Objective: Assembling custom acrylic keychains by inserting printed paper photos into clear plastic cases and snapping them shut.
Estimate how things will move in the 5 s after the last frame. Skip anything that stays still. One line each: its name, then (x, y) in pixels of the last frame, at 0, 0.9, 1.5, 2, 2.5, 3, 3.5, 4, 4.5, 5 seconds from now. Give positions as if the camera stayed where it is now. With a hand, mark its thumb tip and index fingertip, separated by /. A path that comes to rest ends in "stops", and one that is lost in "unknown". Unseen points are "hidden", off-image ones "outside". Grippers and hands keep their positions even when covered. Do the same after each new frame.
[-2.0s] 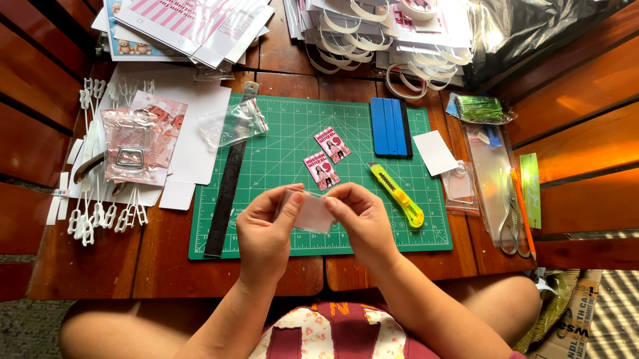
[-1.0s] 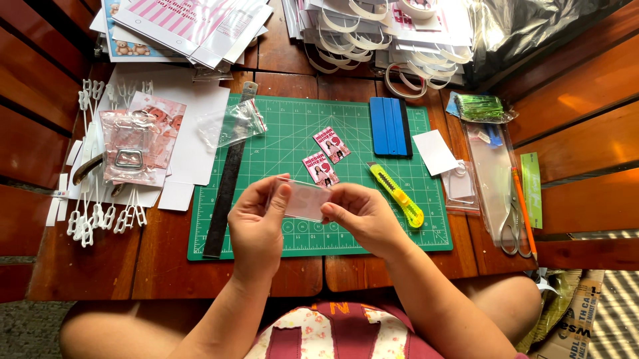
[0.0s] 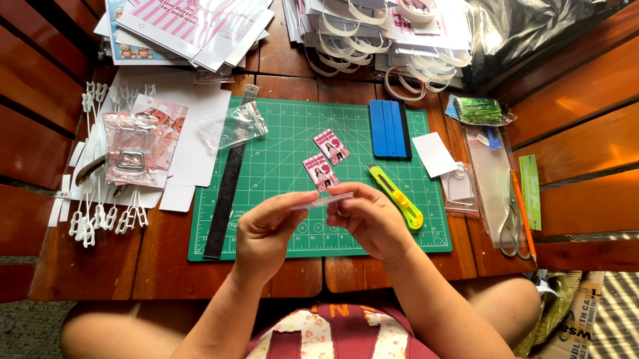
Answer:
clear acrylic photo keychain: (321, 200) (330, 201) (333, 213) (318, 214) (312, 217) (311, 219) (311, 220) (311, 220) (308, 220) (304, 224)
left hand: (309, 212)/(311, 197) (317, 211)/(321, 205) (326, 213)/(325, 213) (306, 196)/(306, 206) (295, 193)/(299, 206) (291, 193)/(295, 207) (290, 195)/(294, 209) (295, 197)/(295, 211) (327, 221)/(305, 211) (279, 192)/(295, 224)
right hand: (341, 200)/(331, 190) (341, 188)/(339, 190) (343, 191)/(345, 191) (330, 224)/(325, 222) (326, 231)/(327, 234) (328, 233)/(330, 241) (328, 234)/(330, 242) (328, 233)/(331, 243) (327, 236)/(328, 244) (320, 237)/(320, 247)

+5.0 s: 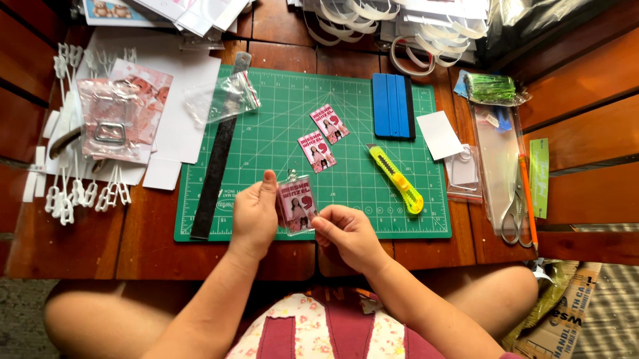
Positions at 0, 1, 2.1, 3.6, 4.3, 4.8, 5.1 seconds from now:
left hand: (270, 171)/(288, 205) (279, 182)/(282, 199) (283, 196)/(283, 167) (288, 193)/(287, 169) (298, 228)/(288, 169) (305, 219)/(286, 173) (313, 205)/(283, 181)
right hand: (314, 220)/(314, 230) (312, 215)/(307, 196) (316, 213)/(312, 208) (314, 218)/(310, 211) (316, 216)/(312, 210) (315, 216)/(311, 209) (313, 227)/(307, 219)

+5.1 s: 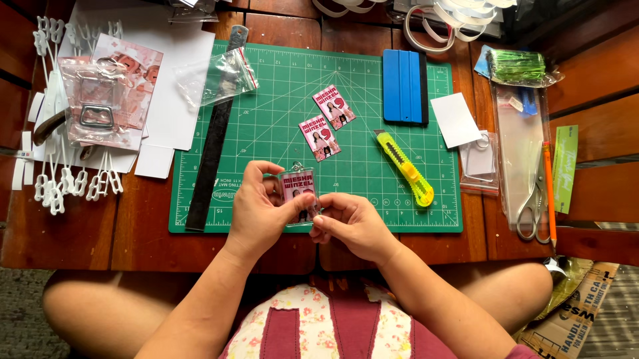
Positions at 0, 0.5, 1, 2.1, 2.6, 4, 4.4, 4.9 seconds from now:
clear acrylic photo keychain: (300, 196) (298, 201) (296, 204) (300, 199) (291, 213) (305, 203) (302, 210) (306, 213)
left hand: (314, 198)/(282, 172) (311, 215)/(273, 177) (303, 178)/(274, 188) (301, 191)/(297, 185) (295, 183)/(289, 183) (294, 204)/(307, 170) (291, 216)/(298, 162) (300, 228)/(298, 165)
right hand: (314, 221)/(308, 211) (314, 222)/(309, 215) (314, 223)/(309, 215) (320, 205)/(319, 204) (312, 217)/(312, 220) (332, 214)/(324, 212) (325, 223)/(319, 200) (331, 222)/(318, 198)

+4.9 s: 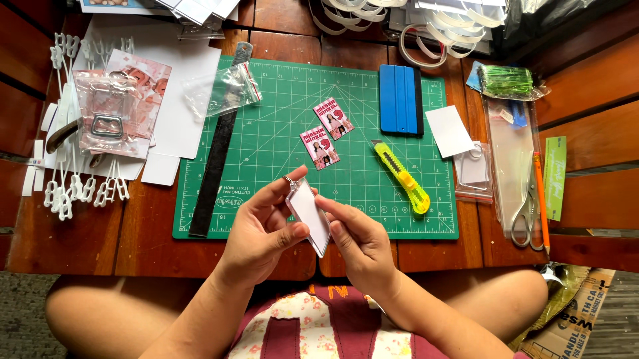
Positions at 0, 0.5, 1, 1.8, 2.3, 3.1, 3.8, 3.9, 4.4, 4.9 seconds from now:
clear acrylic photo keychain: (310, 215) (316, 224) (323, 232) (321, 236) (310, 227) (244, 157) (265, 129) (266, 131) (266, 132) (277, 109)
yellow utility knife: (401, 177) (401, 177) (401, 177) (401, 177) (401, 177) (402, 176) (414, 178) (414, 178) (415, 178) (422, 178)
left hand: (304, 229)/(302, 170) (310, 237)/(309, 184) (321, 242)/(317, 189) (322, 244)/(316, 192) (306, 241)/(300, 181) (243, 140)/(241, 132) (274, 143)/(270, 115) (275, 143)/(275, 119) (279, 149)/(262, 125) (275, 132)/(265, 96)
right hand: (333, 225)/(320, 202) (333, 223)/(319, 194) (332, 230)/(323, 206) (330, 238)/(321, 214) (331, 243)/(315, 239) (403, 193)/(413, 176) (416, 193)/(426, 177) (416, 193)/(426, 177) (418, 194)/(428, 176) (424, 193)/(433, 176)

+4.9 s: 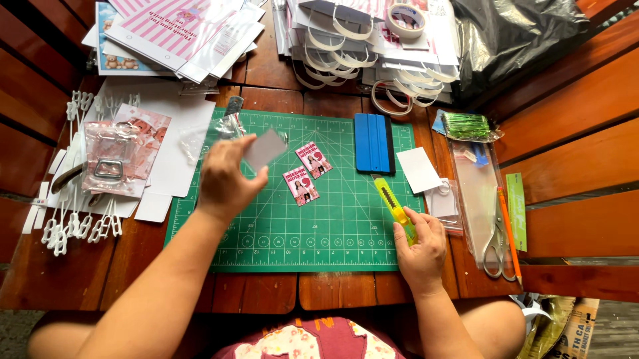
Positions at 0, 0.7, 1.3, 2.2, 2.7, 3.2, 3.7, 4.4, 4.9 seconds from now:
clear acrylic photo keychain: (263, 151) (270, 127) stops
yellow utility knife: (395, 210) (398, 211) (414, 215) stops
small clear zip bag: (443, 207) (443, 207) (443, 207) (447, 208) (449, 208) (478, 208) (327, 228) (317, 232) (326, 232)
left hand: (262, 171)/(253, 140) (278, 142)/(267, 133) (251, 210)/(244, 200) (249, 211)/(247, 203) (252, 213)/(251, 206) (252, 211)/(252, 204) (306, 218)/(308, 216) (321, 226)/(304, 234) (330, 244)/(329, 243)
right hand: (398, 225)/(405, 209) (399, 225)/(408, 209) (414, 223)/(428, 209) (424, 175)/(428, 161) (435, 207)/(451, 187) (489, 193)/(489, 167) (343, 232)/(352, 228) (336, 236)/(331, 236) (338, 236)/(335, 235)

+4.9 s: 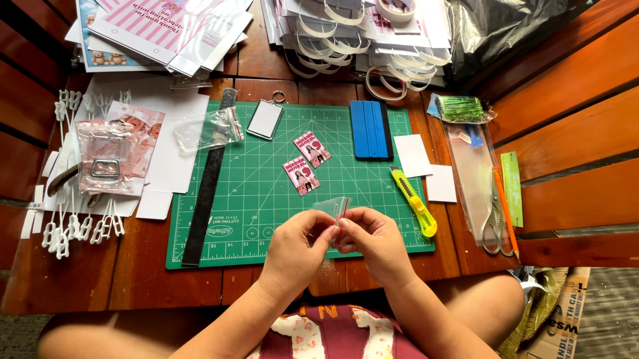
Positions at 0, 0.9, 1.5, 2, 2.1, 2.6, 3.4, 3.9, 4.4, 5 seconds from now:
small clear zip bag: (330, 217) (321, 226) (326, 228) (325, 231) (326, 232) (329, 233) (330, 231) (331, 229) (334, 230) (336, 232)
left hand: (335, 230)/(334, 229) (323, 221)/(326, 229) (324, 224)/(327, 228) (332, 224)/(329, 231) (336, 228)/(330, 231) (326, 223)/(329, 232) (329, 222)/(331, 232) (331, 222)/(335, 231) (331, 221)/(336, 230) (336, 226)/(339, 234)
right hand: (342, 222)/(339, 221) (325, 229)/(325, 233) (330, 227)/(326, 230) (326, 232)/(323, 232) (326, 232)/(323, 233) (327, 236)/(328, 235) (328, 241)/(331, 239) (328, 241)/(332, 239) (331, 237)/(335, 238) (335, 225)/(339, 235)

